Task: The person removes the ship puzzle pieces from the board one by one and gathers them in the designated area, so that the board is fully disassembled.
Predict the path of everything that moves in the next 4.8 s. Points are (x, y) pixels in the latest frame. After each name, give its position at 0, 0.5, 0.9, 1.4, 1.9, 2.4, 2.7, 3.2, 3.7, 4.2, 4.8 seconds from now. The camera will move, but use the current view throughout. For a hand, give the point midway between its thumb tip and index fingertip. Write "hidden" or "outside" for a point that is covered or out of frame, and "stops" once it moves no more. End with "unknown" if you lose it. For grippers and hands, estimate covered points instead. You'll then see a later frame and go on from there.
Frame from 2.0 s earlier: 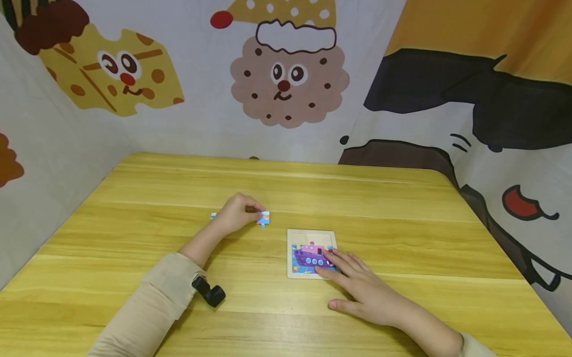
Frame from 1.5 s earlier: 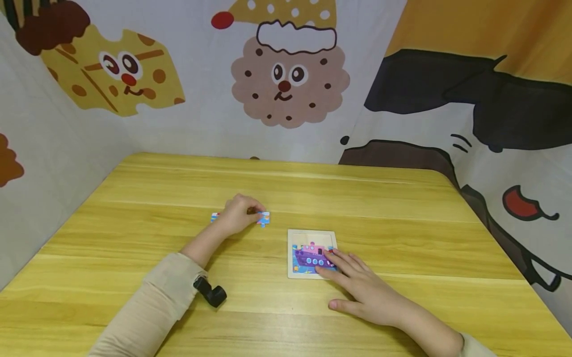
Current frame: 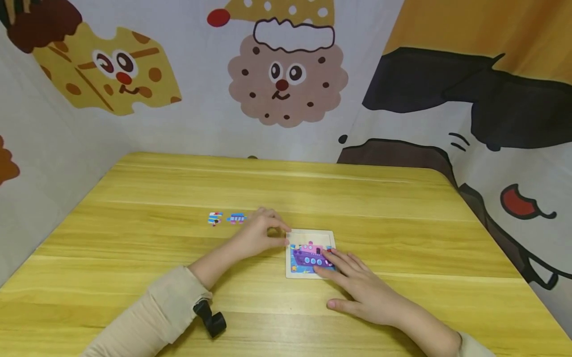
purple ship bow puzzle piece: (298, 251) (298, 251) (298, 252) (299, 251) (299, 252) (298, 251) (298, 251) (298, 250) (297, 247) (291, 245) (266, 243)
left hand: (291, 240) (296, 251) (297, 254) (297, 254) (297, 255) (297, 254) (297, 253) (297, 251) (296, 247) (289, 243) (264, 241)

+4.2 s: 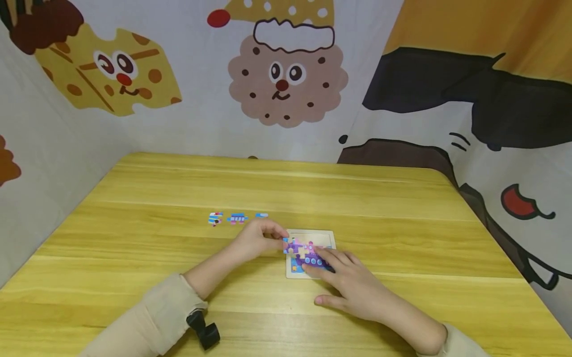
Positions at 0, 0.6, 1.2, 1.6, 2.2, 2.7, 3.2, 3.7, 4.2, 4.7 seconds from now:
purple ship bow puzzle piece: (291, 246) (266, 244) (247, 243) (230, 241) (216, 237) (212, 236) stops
left hand: (289, 243) (265, 241) (244, 240) (226, 237) (213, 233) (210, 234) (209, 235) (208, 236) (208, 235) (212, 230)

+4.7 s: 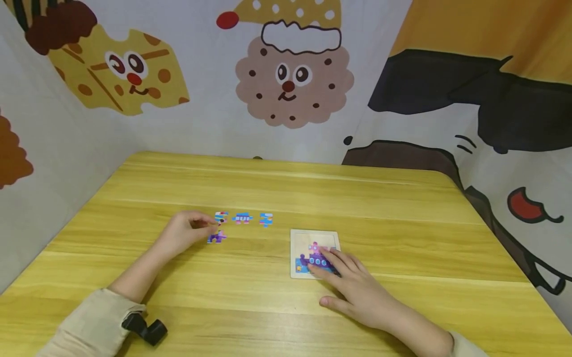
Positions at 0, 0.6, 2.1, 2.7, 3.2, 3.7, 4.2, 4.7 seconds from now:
left hand: (217, 229) (238, 236) (304, 247) (319, 250) (318, 253) (318, 253) (320, 252) (318, 247)

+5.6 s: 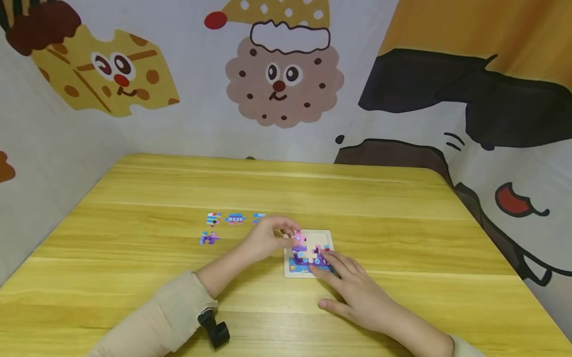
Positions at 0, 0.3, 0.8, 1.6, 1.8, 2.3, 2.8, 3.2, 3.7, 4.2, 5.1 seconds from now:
pink ship cabin puzzle piece: (299, 243) (288, 244) (268, 246) (239, 241) (234, 239) stops
left hand: (301, 237) (290, 238) (270, 241) (240, 235) (236, 233) (234, 233) (235, 235) (237, 237) (237, 238) (237, 235) (262, 243)

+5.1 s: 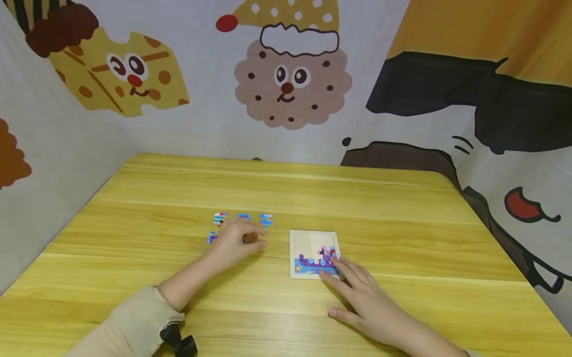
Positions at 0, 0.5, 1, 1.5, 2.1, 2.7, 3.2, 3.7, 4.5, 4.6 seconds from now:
pink and blue ship stern puzzle piece: (329, 253) (329, 253) (329, 253) (329, 253) (329, 253) (330, 253) (329, 252) (327, 247) (306, 241) (302, 240)
left hand: (268, 242) (298, 246) (319, 247) (327, 252) (328, 255) (328, 255) (329, 252) (327, 246) (305, 239) (300, 238)

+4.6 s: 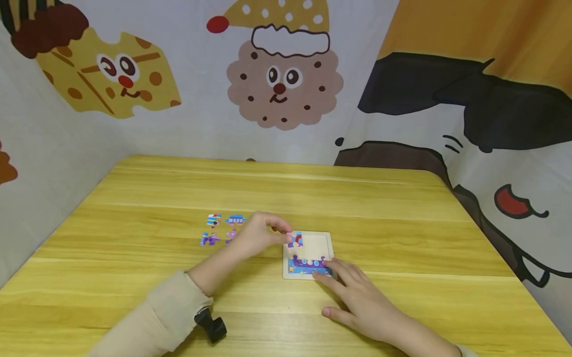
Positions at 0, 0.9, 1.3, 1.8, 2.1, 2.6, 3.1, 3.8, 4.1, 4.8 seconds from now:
pink and blue ship stern puzzle piece: (295, 240) (263, 234) (259, 237) stops
left hand: (294, 238) (262, 233) (257, 236) (258, 238) (259, 239) (259, 239) (262, 237) (287, 253) (294, 261) (297, 266)

